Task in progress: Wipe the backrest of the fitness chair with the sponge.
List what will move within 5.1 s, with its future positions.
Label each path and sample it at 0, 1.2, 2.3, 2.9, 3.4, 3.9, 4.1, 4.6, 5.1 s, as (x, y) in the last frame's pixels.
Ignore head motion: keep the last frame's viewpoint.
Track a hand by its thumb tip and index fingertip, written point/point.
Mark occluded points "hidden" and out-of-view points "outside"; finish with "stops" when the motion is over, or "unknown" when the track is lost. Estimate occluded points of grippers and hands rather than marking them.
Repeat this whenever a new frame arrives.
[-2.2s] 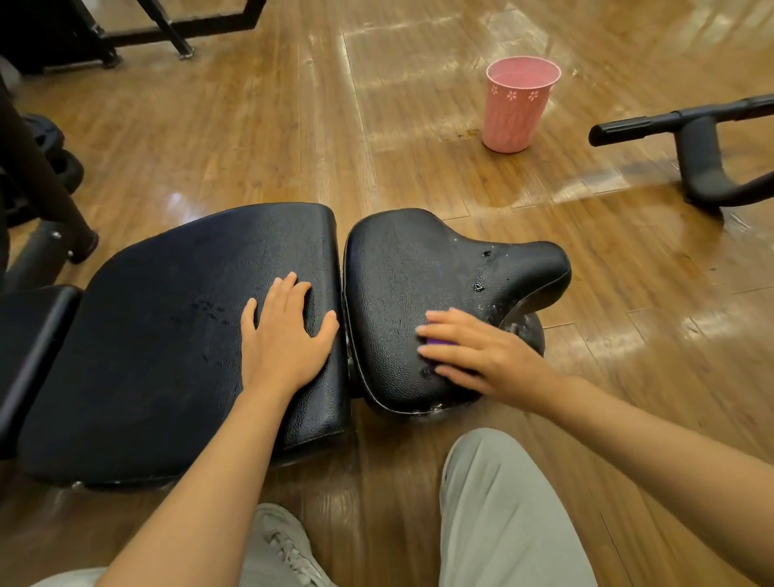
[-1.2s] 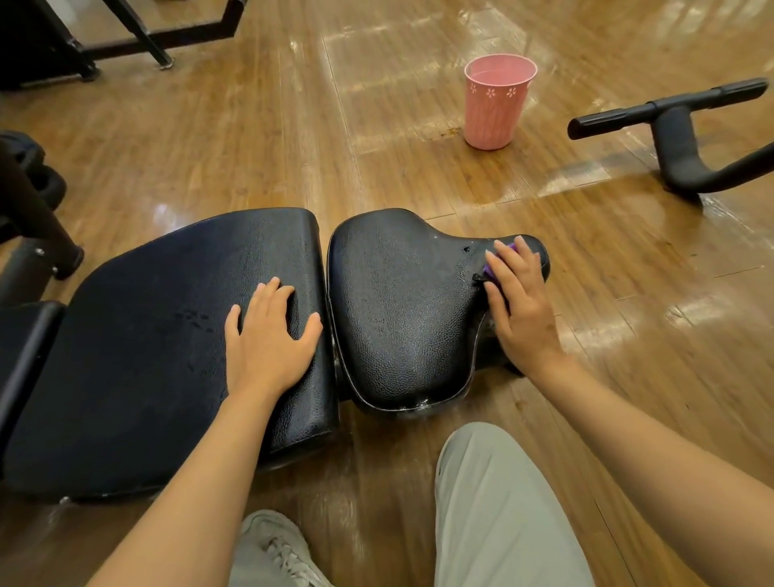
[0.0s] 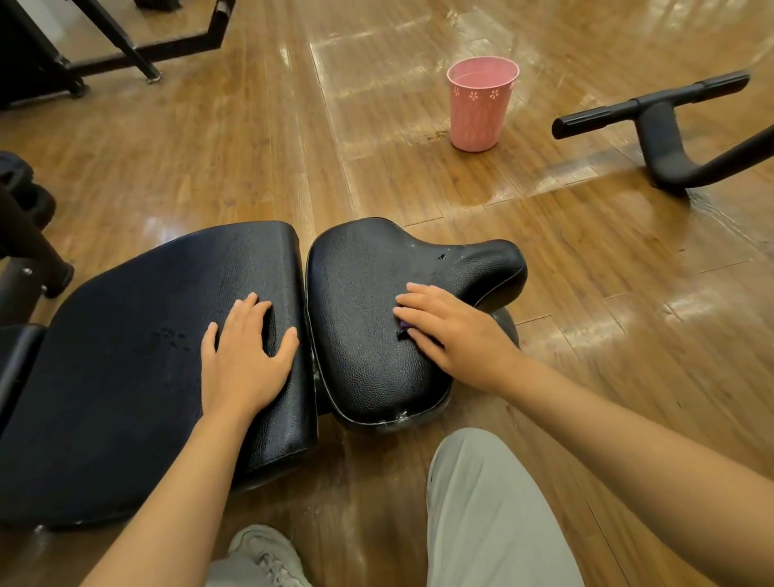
purple sponge: (406, 324) hidden (485, 263) (388, 329) (378, 341) (259, 409) (129, 468) hidden hidden
left hand: (288, 326)/(267, 300) (289, 326)/(268, 300) (289, 326)/(267, 299) (282, 325)/(266, 318) (275, 387)/(267, 389) (179, 467)/(175, 439) (58, 521)/(56, 491) outside outside
right hand: (410, 327)/(399, 306) (406, 228)/(411, 233) (483, 278)/(490, 248) (375, 350)/(371, 320) (362, 346)/(364, 333) (233, 415)/(237, 401) (96, 480)/(113, 457) outside outside

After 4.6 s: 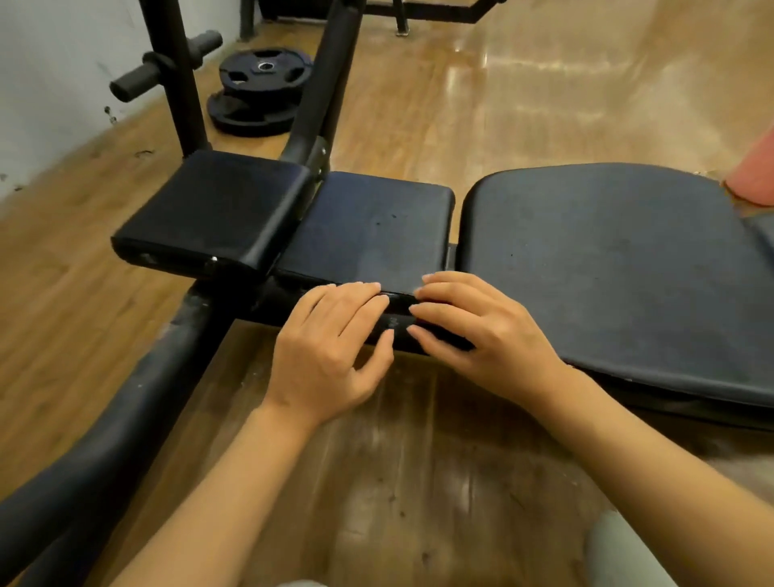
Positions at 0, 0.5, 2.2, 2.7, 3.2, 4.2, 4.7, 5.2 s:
purple sponge: hidden hidden hidden hidden (139, 269) (215, 259) (304, 261) (271, 257)
left hand: (383, 322)/(377, 293) (253, 294)/(244, 266) unknown
right hand: (414, 322)/(417, 305) (277, 271)/(280, 260) unknown

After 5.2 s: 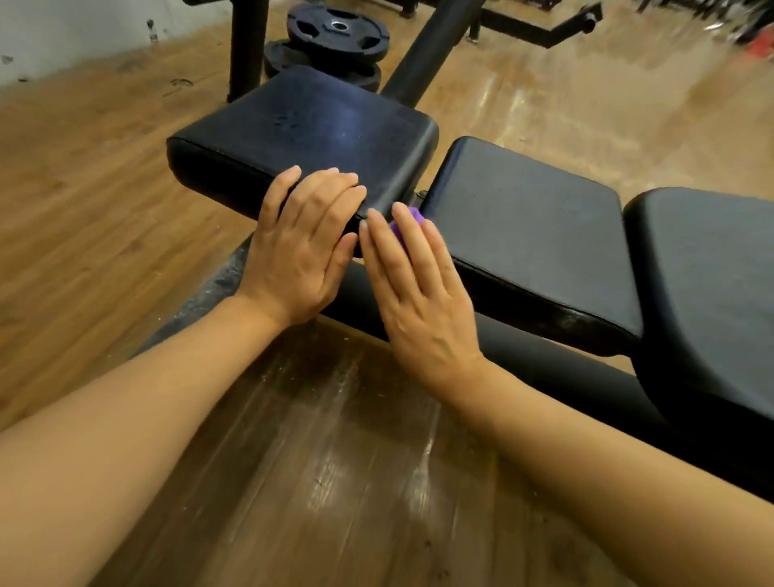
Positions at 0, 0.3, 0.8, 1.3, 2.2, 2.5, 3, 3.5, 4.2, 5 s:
purple sponge: (409, 221) (468, 276) (413, 255) (591, 314) (534, 303) (556, 305) (583, 300) outside (724, 370) outside
left hand: (354, 222)/(353, 180) (350, 224)/(351, 179) (351, 226)/(351, 180) (358, 227)/(351, 183) (368, 224)/(353, 185) (390, 233)/(380, 198) (474, 293)/(470, 242) (632, 363)/(625, 302) (615, 344)/(632, 297) (629, 348)/(634, 299)
right hand: (391, 268)/(371, 222) (475, 288)/(489, 238) (431, 261)/(436, 217) (569, 318)/(626, 281) (533, 312)/(569, 261) (548, 311)/(582, 260) (575, 319)/(573, 273) (750, 445)/(762, 386) (686, 386)/(705, 329) outside

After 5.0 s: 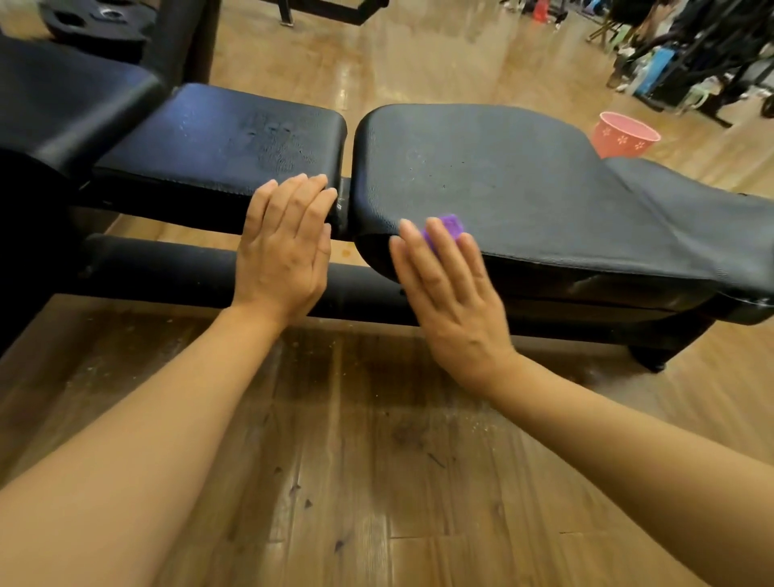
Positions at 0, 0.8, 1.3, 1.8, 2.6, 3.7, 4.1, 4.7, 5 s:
purple sponge: (445, 230) (527, 245) (480, 231) (577, 255) (630, 280) (639, 265) (650, 293) (707, 251) (692, 296)
left hand: (324, 220)/(323, 182) (324, 224)/(323, 182) (329, 225)/(324, 185) (420, 231)/(426, 189) (492, 258)/(489, 229) (572, 256)/(563, 233) stops
right hand: (437, 271)/(405, 232) (485, 285)/(500, 244) (472, 265)/(468, 225) (523, 289)/(553, 254) (592, 294)/(656, 253) (625, 275)/(658, 233) (632, 303)/(672, 287) (714, 264)/(713, 239) (659, 303)/(704, 276)

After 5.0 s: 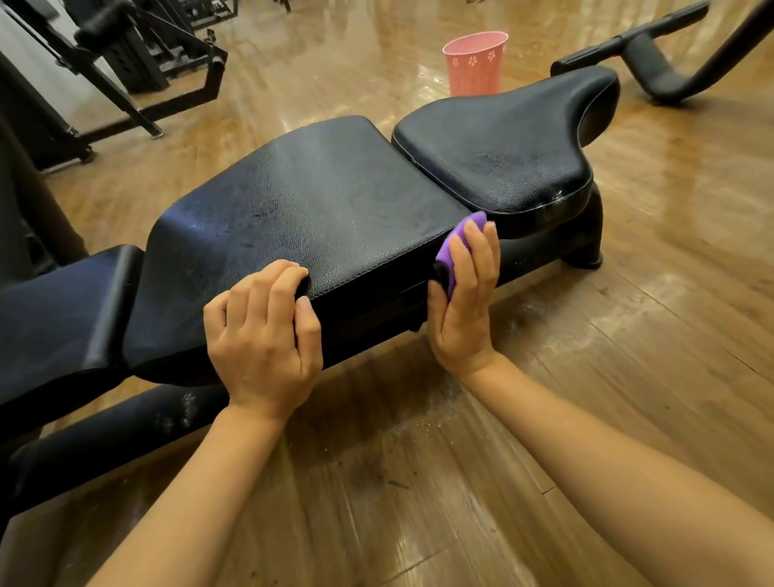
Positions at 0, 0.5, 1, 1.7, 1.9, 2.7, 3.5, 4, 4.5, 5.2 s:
purple sponge: (457, 248) (458, 212) (450, 233) (494, 180) (497, 188) (495, 193) (500, 201) (581, 181) (580, 184) (579, 169)
left hand: (296, 292)/(296, 268) (311, 307)/(295, 267) (314, 306)/(295, 265) (457, 223)/(430, 199) (456, 226)/(429, 209) (456, 225)/(432, 205) (449, 225)/(429, 206) (472, 215)/(444, 206) (544, 195)/(517, 172) (548, 194)/(516, 174)
right hand: (437, 268)/(452, 226) (451, 209)/(450, 192) (427, 264)/(448, 214) (511, 217)/(478, 196) (502, 243)/(480, 208) (500, 228)/(478, 212) (506, 235)/(481, 227) (568, 198)/(579, 158) (575, 206)/(581, 164) (584, 186)/(575, 156)

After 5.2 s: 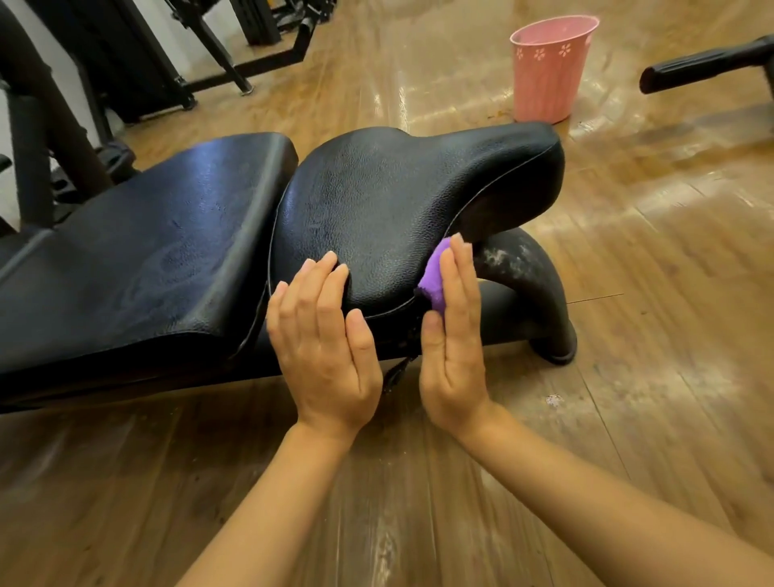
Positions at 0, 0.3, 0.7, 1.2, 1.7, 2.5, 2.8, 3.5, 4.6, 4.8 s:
purple sponge: (435, 274) (448, 218) (450, 217) (489, 174) (502, 175) (529, 169) (535, 167) (535, 159) (543, 156) (526, 130)
left hand: (349, 306)/(338, 264) (357, 296)/(350, 260) (360, 289)/(351, 261) (382, 269)/(368, 242) (387, 253)/(368, 229) (419, 247)/(393, 210) (443, 233)/(406, 204) (500, 191)/(466, 164) (493, 165)/(465, 147) (495, 163)/(468, 142)
right hand: (427, 300)/(443, 252) (445, 244)/(451, 202) (446, 243)/(452, 196) (513, 194)/(514, 139) (516, 195)/(495, 165) (519, 197)/(525, 155) (526, 197)/(525, 150) (533, 175)/(515, 139) (552, 160)/(522, 140) (529, 117)/(496, 113)

